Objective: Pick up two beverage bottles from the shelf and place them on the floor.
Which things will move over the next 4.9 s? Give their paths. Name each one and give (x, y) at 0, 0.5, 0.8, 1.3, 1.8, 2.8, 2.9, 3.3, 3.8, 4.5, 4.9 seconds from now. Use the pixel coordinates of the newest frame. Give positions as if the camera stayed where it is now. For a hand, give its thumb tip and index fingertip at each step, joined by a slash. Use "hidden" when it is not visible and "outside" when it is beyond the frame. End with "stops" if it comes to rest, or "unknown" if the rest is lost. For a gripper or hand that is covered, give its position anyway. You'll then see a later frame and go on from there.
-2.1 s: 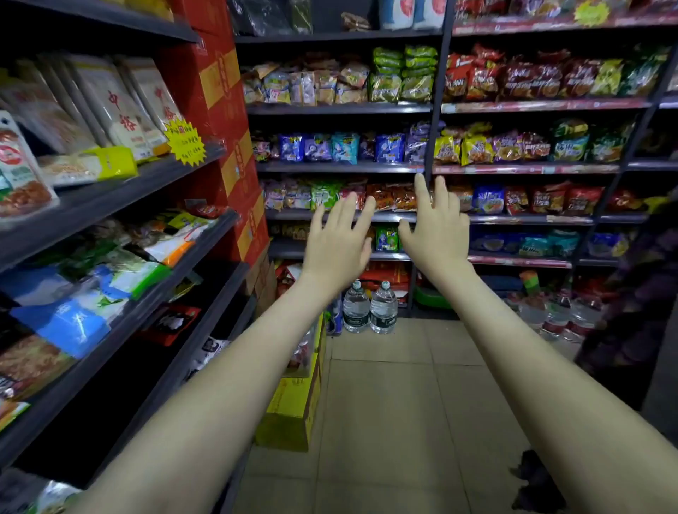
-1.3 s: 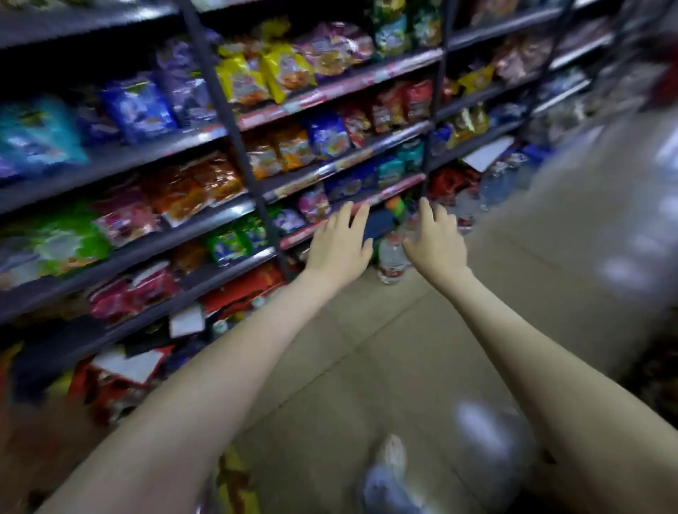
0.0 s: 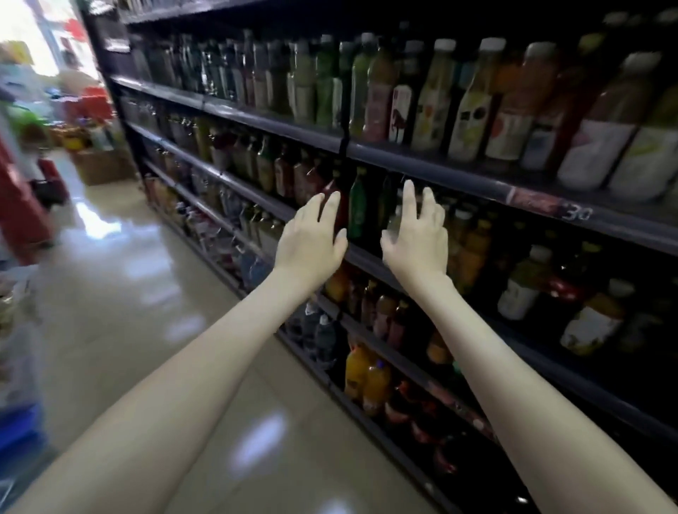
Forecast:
teal soda bottle with blue cap: hidden hidden hidden (153, 64) (153, 64) (153, 64) (148, 62) (135, 59) (132, 69) (118, 74) (124, 114)
lime-green drink bottle with white cap: hidden hidden hidden (161, 67) (161, 67) (161, 67) (161, 67) (161, 67) (161, 67) (139, 66) (128, 103)
left hand: (337, 228)/(328, 192) (235, 140)/(232, 125) (198, 111)/(196, 98) (149, 85)/(146, 74) (118, 79)/(115, 69) (147, 73)/(142, 56) (145, 74)/(141, 56) (131, 63)/(134, 52) (130, 69)/(130, 55) (120, 77)/(120, 66) (123, 116)/(128, 108)
right hand: (383, 225)/(410, 179) (262, 136)/(276, 108) (212, 108)/(219, 81) (155, 80)/(159, 60) (133, 78)/(135, 61) (149, 63)/(142, 44) (146, 63)/(137, 45) (132, 64)/(118, 49) (152, 60)/(150, 43) (137, 67)/(140, 54) (127, 107)/(126, 95)

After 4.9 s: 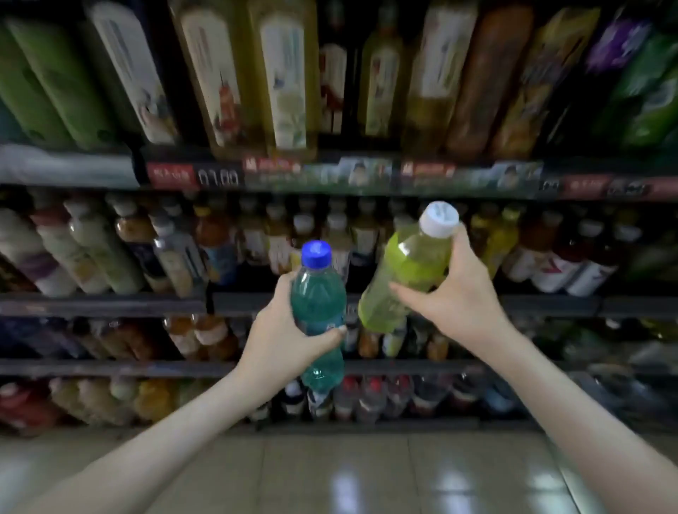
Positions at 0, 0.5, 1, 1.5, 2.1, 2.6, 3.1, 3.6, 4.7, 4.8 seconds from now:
teal soda bottle with blue cap: (319, 316) (315, 463) (314, 506) stops
lime-green drink bottle with white cap: (408, 270) (358, 460) (347, 503) stops
yellow tea bottle with white cap and white label: (440, 74) (440, 74) (440, 74) (440, 74) (440, 74) (440, 74) (441, 60) (417, 63) (441, 384) (434, 415)
orange-brown tea bottle with white cap: (489, 79) (489, 79) (489, 79) (489, 79) (489, 79) (489, 79) (494, 65) (502, 71) (493, 390) (482, 430)
left hand: (342, 332)/(318, 281) (325, 478)/(312, 453) outside/(312, 496) (317, 460)/(306, 430) (408, 207)/(413, 173) (481, 34)/outside (477, 33)/outside (440, 64)/outside (454, 400)/(452, 354) (441, 426)/(436, 387)
right hand: (388, 288)/(416, 242) (347, 475)/(357, 451) outside/(346, 491) (342, 457)/(354, 431) (452, 188)/(469, 149) (515, 55)/outside (482, 39)/outside (478, 80)/outside (486, 409)/(494, 374) (473, 445)/(482, 415)

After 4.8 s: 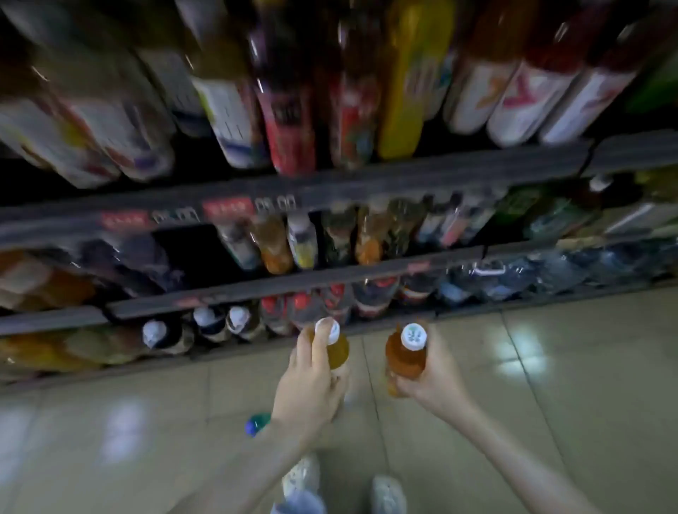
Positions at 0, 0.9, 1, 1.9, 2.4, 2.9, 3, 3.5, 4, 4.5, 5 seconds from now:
yellow tea bottle with white cap and white label: (335, 352) (346, 409) stops
orange-brown tea bottle with white cap: (406, 357) (376, 406) stops
iced tea bottle with yellow cap: hidden hidden hidden hidden hidden hidden hidden hidden hidden (459, 359) (393, 421)
purple grape soda bottle with blue cap: hidden hidden hidden hidden hidden hidden hidden hidden hidden (525, 374) (421, 413)
left hand: (343, 365)/(328, 317) (352, 420)/(341, 397) (352, 423)/(337, 394) unknown
right hand: (390, 380)/(403, 341) (369, 418)/(379, 391) (371, 417)/(386, 392) unknown

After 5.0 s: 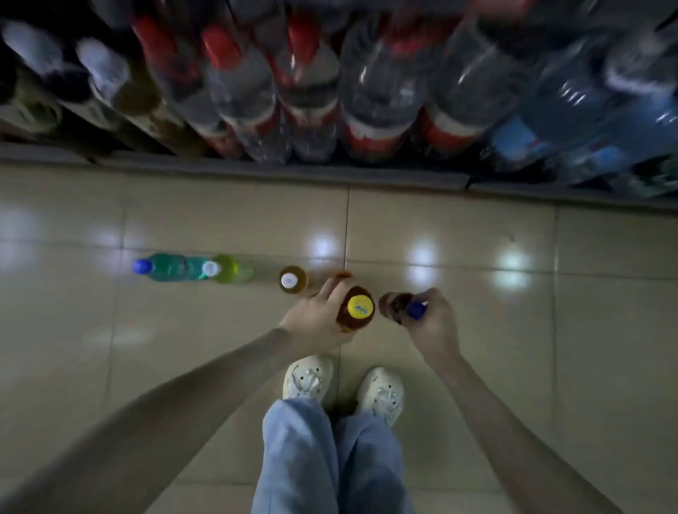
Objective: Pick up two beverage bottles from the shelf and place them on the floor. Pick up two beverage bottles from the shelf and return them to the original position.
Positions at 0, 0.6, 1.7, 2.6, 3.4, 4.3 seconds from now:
iced tea bottle with yellow cap: (355, 308) (347, 326) hidden hidden hidden hidden
purple grape soda bottle with blue cap: (402, 307) (383, 293) hidden hidden hidden hidden
left hand: (356, 327)/(354, 277) (350, 340)/(343, 304) unknown
right hand: (399, 315)/(412, 306) (385, 313)/(398, 291) unknown

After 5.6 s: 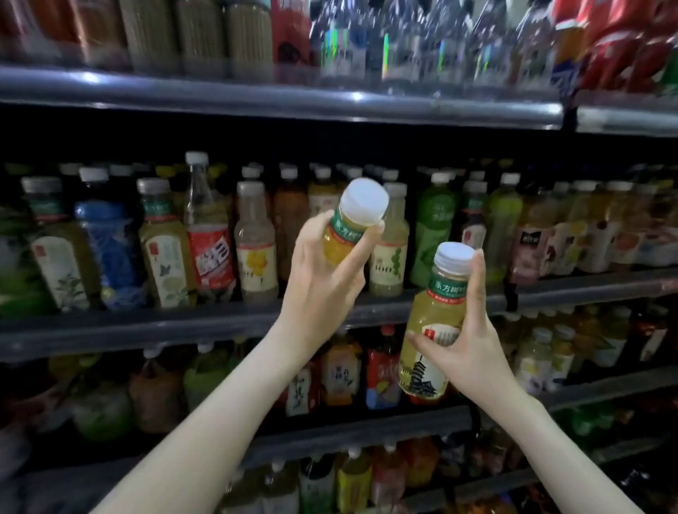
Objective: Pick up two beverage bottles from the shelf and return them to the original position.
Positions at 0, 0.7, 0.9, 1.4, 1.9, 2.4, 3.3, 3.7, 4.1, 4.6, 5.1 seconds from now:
green-collared tea bottle with pagoda label: (435, 326) outside outside outside outside outside outside outside outside outside outside
green-collared tea bottle with red sailboat label: (344, 242) outside hidden hidden outside outside outside outside outside outside outside
left hand: (347, 258)/(371, 219) outside outside unknown
right hand: (408, 333)/(485, 250) outside outside outside outside outside outside outside outside outside outside

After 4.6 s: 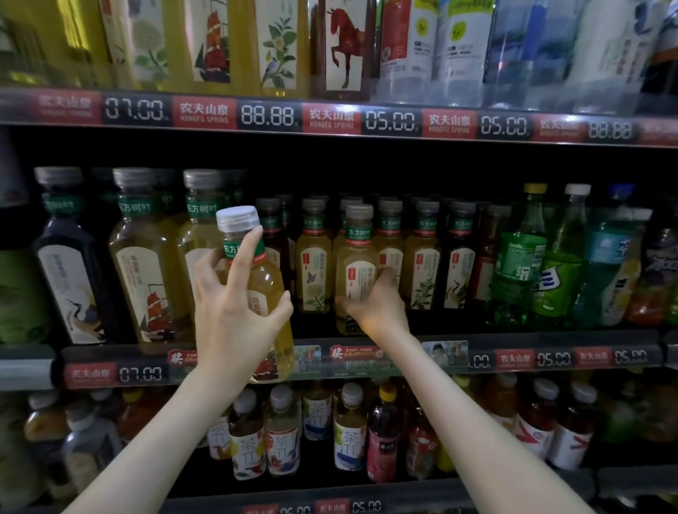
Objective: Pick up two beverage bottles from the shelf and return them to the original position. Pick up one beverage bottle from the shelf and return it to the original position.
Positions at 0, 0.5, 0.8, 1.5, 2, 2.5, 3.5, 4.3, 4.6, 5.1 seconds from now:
green-collared tea bottle with red sailboat label: (252, 297) (280, 314) (376, 292) (453, 269) (395, 270) (410, 271) hidden hidden hidden hidden
left hand: (286, 294)/(258, 231) (318, 305)/(293, 234) (413, 291)/(387, 212) (363, 290)/(332, 240) (369, 289)/(335, 247) (465, 345)/(455, 302) outside outside outside outside
right hand: (338, 295)/(376, 267) (318, 328)/(354, 266) (350, 341)/(387, 273) (427, 298)/(453, 262) (388, 293)/(397, 267) (481, 332)/(485, 292) outside outside outside outside

